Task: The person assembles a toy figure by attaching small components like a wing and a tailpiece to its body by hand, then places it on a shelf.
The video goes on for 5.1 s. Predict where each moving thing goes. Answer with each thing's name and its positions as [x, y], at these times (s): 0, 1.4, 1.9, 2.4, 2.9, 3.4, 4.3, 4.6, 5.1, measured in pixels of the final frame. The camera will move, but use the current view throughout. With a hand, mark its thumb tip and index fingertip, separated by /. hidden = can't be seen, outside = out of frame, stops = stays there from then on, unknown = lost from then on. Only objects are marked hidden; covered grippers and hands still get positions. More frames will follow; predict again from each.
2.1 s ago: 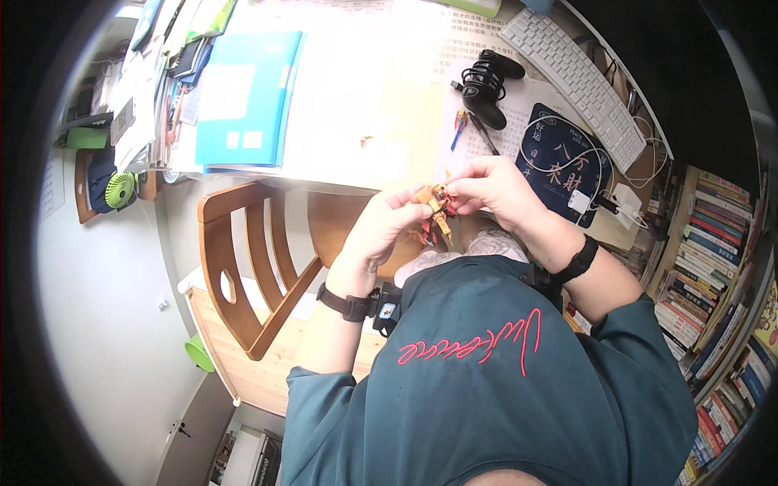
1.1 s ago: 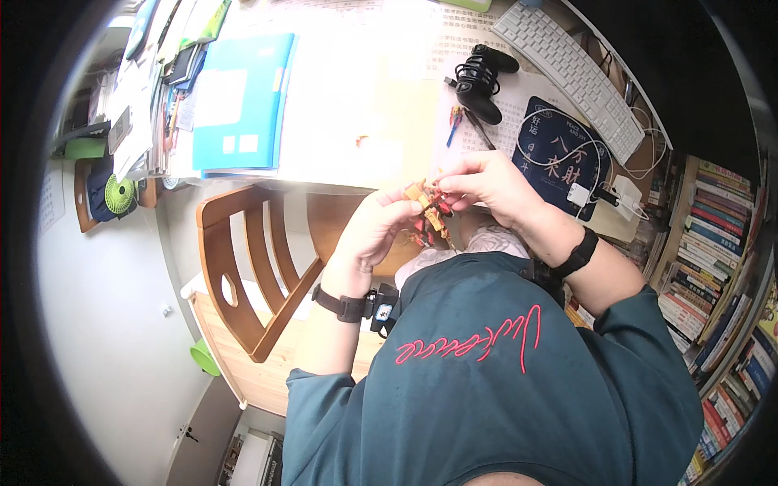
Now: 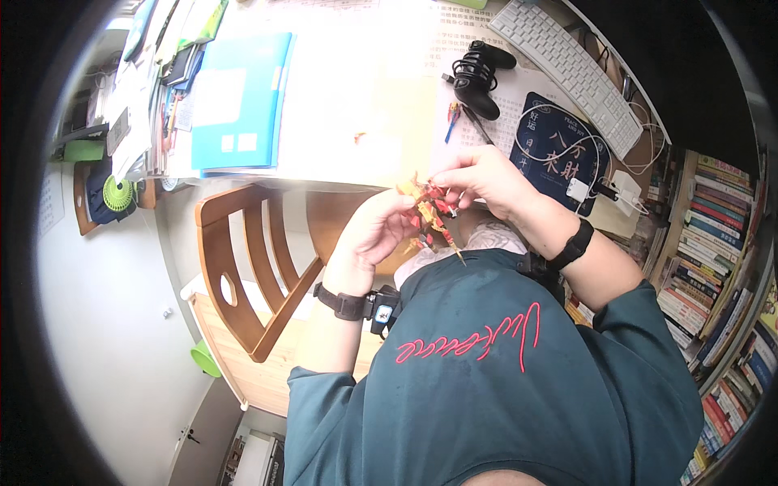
red and gold toy figure: [429, 210] [425, 210] [408, 207] [401, 203] [395, 204] [401, 203] [419, 201] [417, 194] [386, 205]
blue toy piece with red and gold end: [452, 118] [452, 118] [452, 118] [452, 118] [452, 118] [438, 121] [453, 141] [453, 144] [431, 132]
left hand: [408, 193]/[424, 185] [414, 201]/[424, 187] [386, 199]/[406, 174] [382, 194]/[400, 172] [386, 200]/[395, 184] [400, 208]/[398, 189] [413, 200]/[418, 179] [406, 194]/[416, 168] [374, 204]/[384, 187]
right hand: [439, 174]/[434, 176] [438, 181]/[432, 184] [470, 146]/[460, 144] [479, 136]/[477, 131] [452, 124]/[465, 125] [448, 122]/[455, 117] [460, 135]/[464, 135] [460, 139]/[463, 139] [432, 133]/[438, 129]

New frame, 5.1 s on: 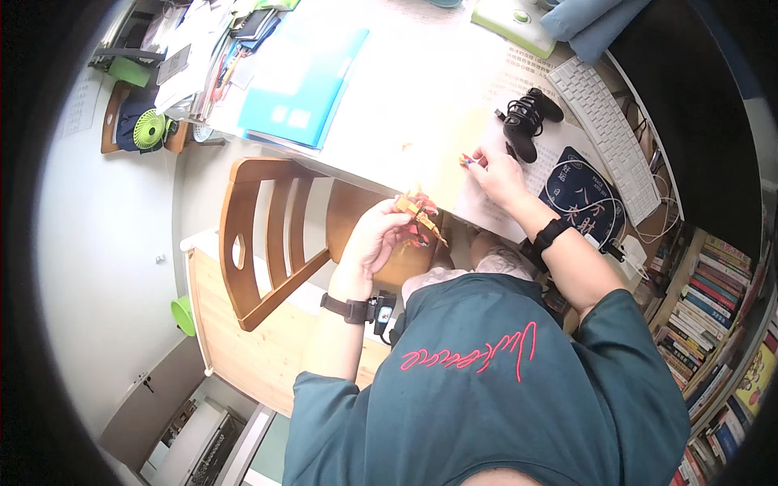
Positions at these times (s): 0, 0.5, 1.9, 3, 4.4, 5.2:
red and gold toy figure: [417, 215] [388, 228] [405, 209] [412, 197] [413, 201] [407, 201]
tiny orange toy piece: [406, 146] [404, 144] [434, 196] [418, 206] hidden hidden
left hand: [407, 210]/[419, 198] [369, 231]/[384, 212] [393, 207]/[405, 190] [404, 203]/[408, 184] [411, 207]/[412, 193] [399, 201]/[406, 189]
right hand: [472, 162]/[478, 159] [418, 144]/[412, 138] [444, 204]/[442, 188] [426, 206]/[432, 197] [423, 209]/[432, 206] [416, 207]/[417, 193]

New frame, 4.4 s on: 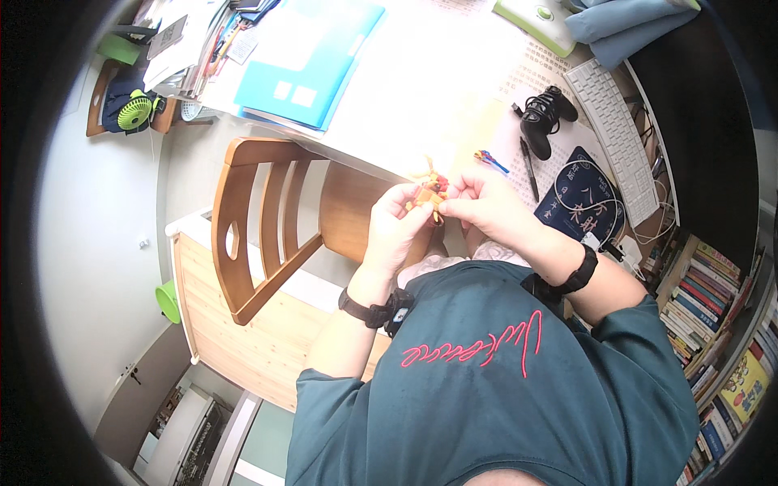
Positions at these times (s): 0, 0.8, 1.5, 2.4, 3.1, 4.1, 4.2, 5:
red and gold toy figure: [432, 193] [424, 193] [418, 199] [414, 208] [420, 205] [396, 213] [397, 214] [402, 218]
blue toy piece with red and gold end: [490, 159] [490, 159] hidden [487, 156] [494, 199] [485, 231] [483, 232] [484, 242]
left hand: [430, 200]/[429, 184] [418, 193]/[423, 179] [397, 184]/[417, 171] [390, 185]/[417, 183] [397, 175]/[422, 173] [370, 180]/[390, 184] [374, 181]/[389, 187] [375, 182]/[395, 191]
right hand: [442, 203]/[452, 200] [434, 199]/[434, 184] [466, 172]/[461, 165] [484, 157]/[490, 146] [483, 192]/[482, 182] [487, 224]/[473, 214] [487, 224]/[475, 213] [483, 223]/[474, 224]

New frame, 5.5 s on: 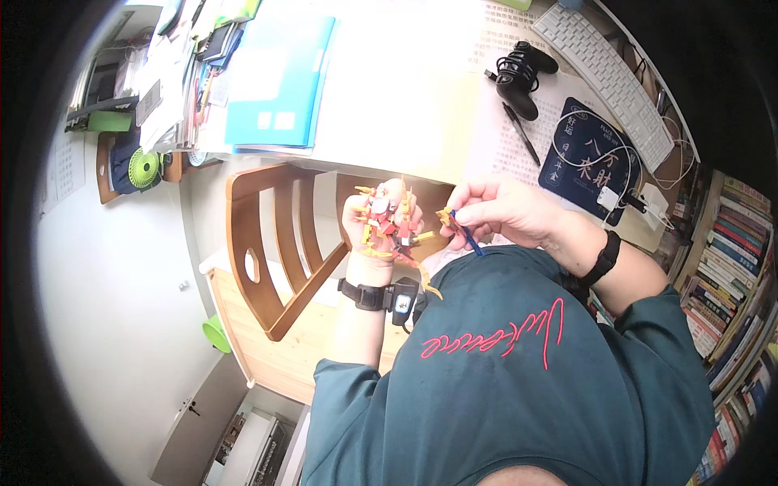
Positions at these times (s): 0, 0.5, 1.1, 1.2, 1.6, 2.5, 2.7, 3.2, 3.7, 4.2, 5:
red and gold toy figure: [389, 224] [392, 203] [414, 183] [415, 182] [421, 183] [449, 196] [456, 198] [459, 202] [455, 198] [456, 195] [461, 192]
blue toy piece with red and gold end: [461, 228] [462, 210] [470, 187] [472, 186] [475, 189] [488, 180] [487, 178] [482, 176] [460, 154] [457, 163] [458, 150]
left hand: [360, 191]/[385, 205] [365, 174]/[383, 169] [380, 165]/[407, 156] [380, 166]/[407, 155] [387, 167]/[414, 162] [447, 204]/[453, 178] [457, 212]/[460, 191] [458, 211]/[461, 196] [443, 196]/[455, 177] [445, 195]/[457, 177] [451, 185]/[459, 174]
right hand: [461, 208]/[452, 209] [459, 189]/[451, 196] [470, 167]/[462, 176] [471, 166]/[462, 175] [477, 166]/[470, 171] [479, 161]/[472, 155] [478, 163]/[469, 157] [476, 160]/[466, 155] [474, 155]/[466, 149] [478, 163]/[471, 154] [485, 167]/[461, 160]

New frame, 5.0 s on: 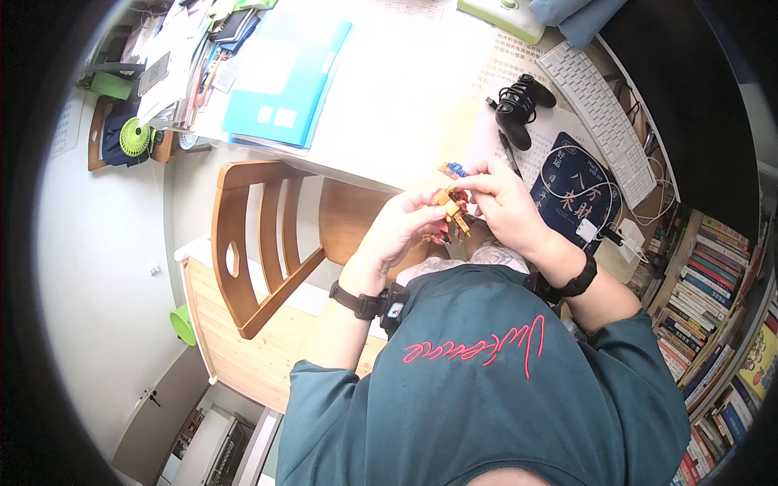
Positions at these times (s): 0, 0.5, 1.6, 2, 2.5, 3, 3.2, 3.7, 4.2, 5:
blue toy piece with red and gold end: [453, 170] [456, 171] [461, 168] [468, 168] [459, 182] [474, 170] [476, 169] [469, 184] [468, 189] [463, 190]
left hand: [443, 203]/[451, 193] [443, 201]/[450, 192] [430, 192]/[440, 182] [421, 191]/[433, 186] stops
right hand: [476, 189]/[455, 180] [463, 194]/[445, 175] [458, 203]/[455, 173] [465, 203]/[466, 182] [464, 208]/[465, 196] [479, 196]/[476, 186] [494, 182]/[489, 177] [491, 191]/[486, 182] [485, 196]/[473, 180] [478, 198]/[464, 179]

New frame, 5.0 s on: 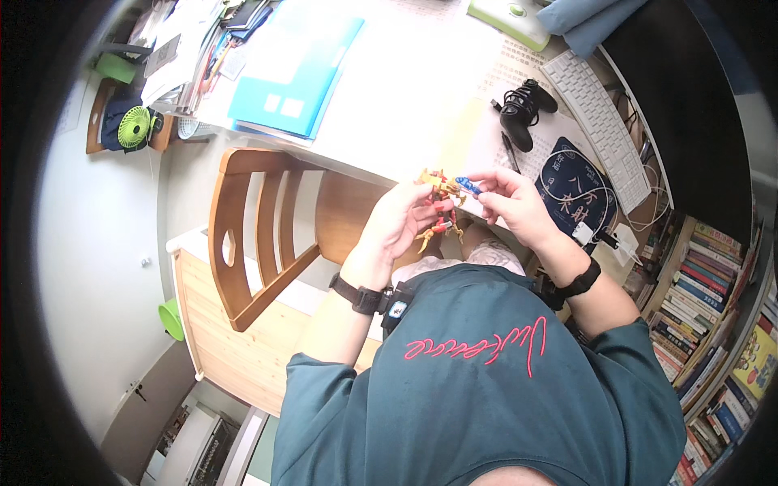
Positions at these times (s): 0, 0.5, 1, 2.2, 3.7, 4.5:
blue toy piece with red and gold end: [468, 186] [464, 187] [459, 197] [468, 218] [482, 217] [483, 219]
left hand: [424, 181]/[439, 175] [430, 181]/[440, 174] [446, 180]/[445, 175] [458, 185]/[458, 177] [457, 204]/[442, 172] [455, 209]/[431, 179]
right hand: [483, 194]/[469, 175] [484, 192]/[471, 175] [474, 206]/[460, 185] [467, 194]/[462, 196] [469, 192]/[462, 188] [469, 196]/[463, 196]

